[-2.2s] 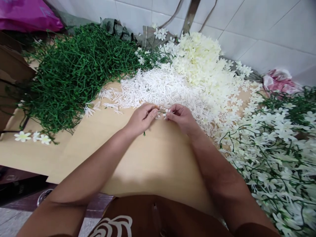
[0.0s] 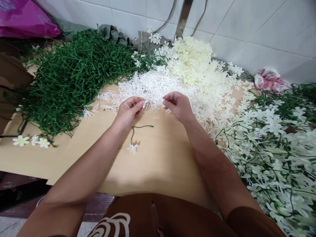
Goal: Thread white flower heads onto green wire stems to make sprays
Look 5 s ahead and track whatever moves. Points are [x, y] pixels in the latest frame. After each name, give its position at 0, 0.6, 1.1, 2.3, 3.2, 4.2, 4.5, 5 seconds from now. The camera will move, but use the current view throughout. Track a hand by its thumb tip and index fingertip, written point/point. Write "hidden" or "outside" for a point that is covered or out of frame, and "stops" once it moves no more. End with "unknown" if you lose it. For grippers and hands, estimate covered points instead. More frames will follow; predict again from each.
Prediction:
small white flower head: [145, 104] [148, 107] [149, 108] [152, 111] [150, 109] [150, 111] [151, 109] [146, 127]
left hand: [147, 102]/[143, 101] [151, 105]/[146, 104] [152, 105]/[147, 104] [158, 110]/[151, 111] [154, 108]/[147, 108] [154, 111]/[149, 107] [155, 110]/[148, 106] [145, 124]/[144, 122]
right hand: [162, 102]/[164, 100] [157, 107]/[160, 101] [161, 102]/[160, 105] [157, 110]/[153, 111] [152, 110]/[152, 112] [153, 112]/[151, 115] [149, 111]/[151, 107] [145, 128]/[148, 125]

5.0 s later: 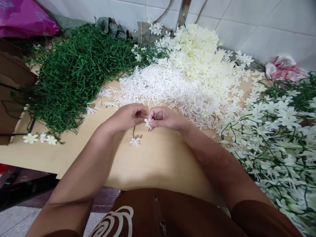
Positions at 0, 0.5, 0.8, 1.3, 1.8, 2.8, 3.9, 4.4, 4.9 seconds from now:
green wire stem with white flower: [134, 130] [134, 124] [131, 123] [133, 127] [136, 127] [136, 125] [136, 124] [152, 109] hidden
small white flower head: [148, 122] [159, 106] [157, 107] [154, 108] [154, 108] [155, 108] [153, 110] [175, 100] hidden
left hand: [147, 120]/[146, 118] [152, 112]/[149, 112] [155, 112]/[150, 111] [154, 109]/[148, 111] [156, 110]/[151, 112] [157, 106]/[150, 111] [157, 110]/[150, 112] [150, 97]/[153, 107] [155, 106]/[156, 111]
right hand: [147, 123]/[150, 121] [159, 106]/[163, 106] [156, 107]/[161, 108] [152, 112]/[157, 110] [151, 111]/[158, 110] [152, 111]/[159, 110] [150, 114]/[158, 112] [177, 107]/[182, 103] [234, 21]/[239, 29]

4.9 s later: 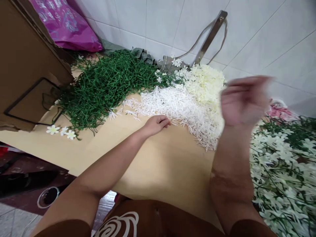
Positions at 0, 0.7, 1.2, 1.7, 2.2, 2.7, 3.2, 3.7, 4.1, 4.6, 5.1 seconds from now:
green wire stem: hidden hidden [165, 117] [166, 127] [169, 138] [173, 139] [164, 138] [164, 140] [163, 138] [163, 139] [161, 140]
left hand: [170, 120]/[170, 126] [168, 123]/[166, 124] [168, 111]/[164, 113] [168, 112]/[170, 114] [178, 123]/[176, 127] [180, 129]/[178, 129] [178, 129]/[177, 128] [176, 128]/[176, 126] [175, 125]/[172, 124] [172, 126]/[173, 125] [172, 127]/[173, 125]
right hand: [243, 77]/[246, 83] [145, 92]/[142, 95] [172, 126]/[171, 128] [176, 137]/[177, 140] [211, 139]/[209, 136] [199, 126]/[196, 126] [198, 123]/[199, 126] [209, 115]/[210, 108] [178, 122]/[174, 123] [227, 123]/[226, 124] [214, 131]/[215, 133]

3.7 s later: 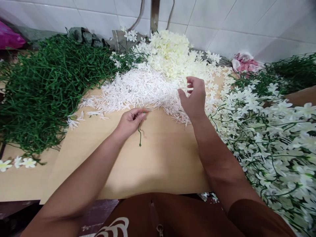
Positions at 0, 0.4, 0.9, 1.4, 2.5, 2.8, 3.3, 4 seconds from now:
heap of cream flower heads: [175, 58] [175, 58] [175, 58] [175, 58] [175, 58] [173, 61] [166, 67] [159, 71]
right hand: [178, 90]/[177, 82] [151, 107]/[149, 110] [198, 92]/[197, 94] [190, 105]/[190, 106] [213, 73]/[214, 75] unknown

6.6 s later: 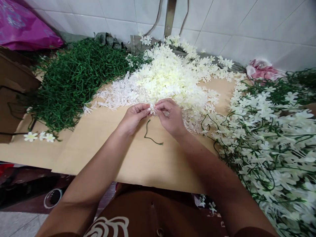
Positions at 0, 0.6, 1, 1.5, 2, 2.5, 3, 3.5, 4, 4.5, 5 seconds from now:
green wire stem: [149, 137] [149, 137] [149, 137] [139, 136] [132, 133] [136, 127] [136, 126] [137, 126] [136, 126] [135, 129] [137, 130]
small white flower head: [153, 109] [153, 112] [154, 112] [157, 113] [153, 117] [153, 118] [154, 116] [152, 121] [150, 118] [153, 116] [152, 121]
left hand: [155, 110]/[151, 108] [155, 113]/[150, 111] [155, 109]/[150, 111] [150, 121]/[149, 121] [146, 121]/[141, 120] [149, 120]/[148, 120] [153, 118]/[150, 118] [153, 118]/[149, 120] [155, 118]/[148, 119] [156, 115]/[150, 123] [158, 119]/[150, 126]
right hand: [154, 109]/[155, 112] [155, 112]/[155, 115] [154, 112]/[159, 113] [155, 114]/[158, 110] [151, 118]/[155, 117] [151, 118]/[155, 117] [151, 118]/[157, 117] [148, 121]/[156, 120] [146, 120]/[154, 119] [151, 117]/[156, 117] [150, 125]/[158, 121]

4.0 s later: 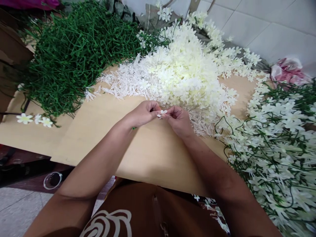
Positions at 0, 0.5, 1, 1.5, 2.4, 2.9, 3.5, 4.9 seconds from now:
green wire stem: [146, 121] [145, 125] [147, 125] [146, 118] [134, 118] stops
small white flower head: [162, 114] [166, 112] [165, 118] [151, 102] hidden hidden hidden hidden
small white flower head: hidden hidden hidden hidden hidden [159, 104] [163, 107] [175, 108]
left hand: [168, 115]/[159, 114] [171, 112]/[162, 120] [172, 117]/[161, 123] [154, 102]/[149, 109] [140, 94]/[137, 90] [155, 106]/[152, 108] [162, 108]/[159, 110] [174, 116]/[167, 115]
right hand: [159, 116]/[166, 115] [166, 114]/[168, 112] [164, 122]/[170, 118] [168, 114]/[167, 113] [166, 112]/[164, 111] [165, 107]/[167, 108] [166, 107]/[166, 110] [175, 107]/[178, 110]

